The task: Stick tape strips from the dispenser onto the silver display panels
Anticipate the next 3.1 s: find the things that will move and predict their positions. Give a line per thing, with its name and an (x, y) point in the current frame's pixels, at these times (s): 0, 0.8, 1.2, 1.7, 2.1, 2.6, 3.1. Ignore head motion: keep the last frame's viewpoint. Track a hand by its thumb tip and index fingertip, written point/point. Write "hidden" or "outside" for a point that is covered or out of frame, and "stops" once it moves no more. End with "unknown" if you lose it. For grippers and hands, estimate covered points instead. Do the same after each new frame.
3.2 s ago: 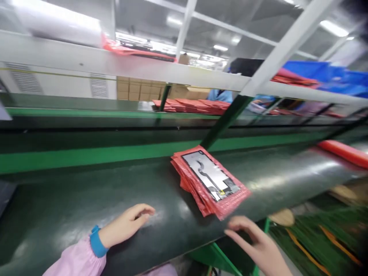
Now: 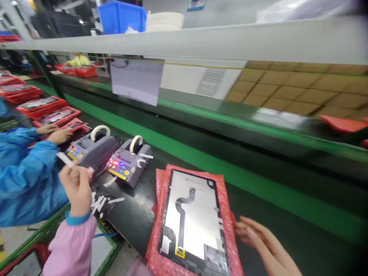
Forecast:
white tape strip: (89, 171) (181, 208) (179, 204) stops
white tape strip: (66, 159) (161, 192) (164, 197) (169, 200) (173, 187) (191, 190) (269, 230)
left hand: (91, 170)/(84, 166) (168, 219)/(176, 209) (170, 220)/(178, 213) (167, 214)/(173, 213) (176, 192)/(182, 189) (187, 195)/(195, 194) (167, 190)/(168, 191)
right hand: (246, 228)/(242, 218) (180, 202)/(183, 206) (178, 200)/(182, 205) (187, 184)/(187, 183) (200, 187)/(201, 192) (196, 189)/(197, 195) (235, 199)/(238, 207)

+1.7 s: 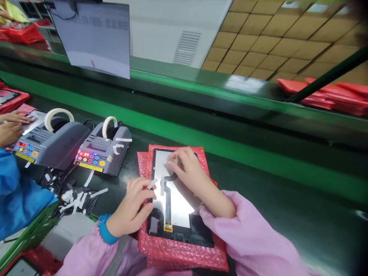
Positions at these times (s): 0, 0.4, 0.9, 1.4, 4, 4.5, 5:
white tape strip: (152, 184) (152, 172) (171, 169) (238, 185) stops
white tape strip: hidden hidden hidden hidden (84, 178) (5, 173) (164, 203)
white tape strip: hidden hidden hidden hidden hidden outside (120, 178)
left hand: (151, 201)/(156, 199) (157, 177)/(163, 173) (169, 176)/(176, 172) (148, 176)/(150, 176) (86, 184)/(56, 180) (26, 167)/outside (143, 210)/(130, 192)
right hand: (168, 164)/(168, 163) (181, 165)/(182, 170) (177, 167)/(179, 173) (213, 168)/(215, 175) unknown

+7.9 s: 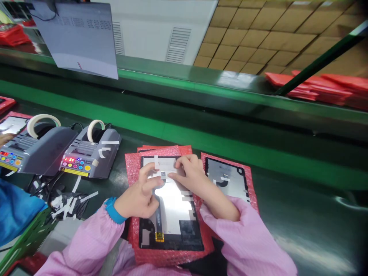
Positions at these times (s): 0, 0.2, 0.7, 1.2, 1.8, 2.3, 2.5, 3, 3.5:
silver display panel on red bubble wrap: (169, 202) (169, 202) (167, 202) (215, 204) (236, 197) stops
white tape strip: hidden (150, 191) (150, 191) (198, 195) hidden hidden hidden hidden hidden
white tape strip: (164, 176) (163, 177) (163, 177) (218, 180) (227, 183) (234, 186) stops
white tape strip: (156, 162) (135, 160) (117, 174) (147, 171) (177, 200) (156, 191) (151, 186) stops
white tape strip: hidden hidden (106, 171) (125, 163) (125, 174) (125, 181) (129, 184) (136, 183) (144, 183)
left hand: (150, 196)/(166, 180) (141, 190)/(139, 177) (133, 189)/(113, 182) (157, 190)/(138, 176) (164, 211)/(189, 212) (124, 203)/(142, 186) (125, 205)/(144, 191) (130, 200)/(151, 192) (130, 208)/(141, 199)
right hand: (170, 175)/(177, 169) (190, 172)/(193, 172) (194, 190)/(197, 197) (254, 206)/(273, 204) (236, 202)/(233, 189) (158, 186)/(160, 189) (152, 182)/(153, 185) (149, 182)/(153, 182) (150, 164)/(150, 166)

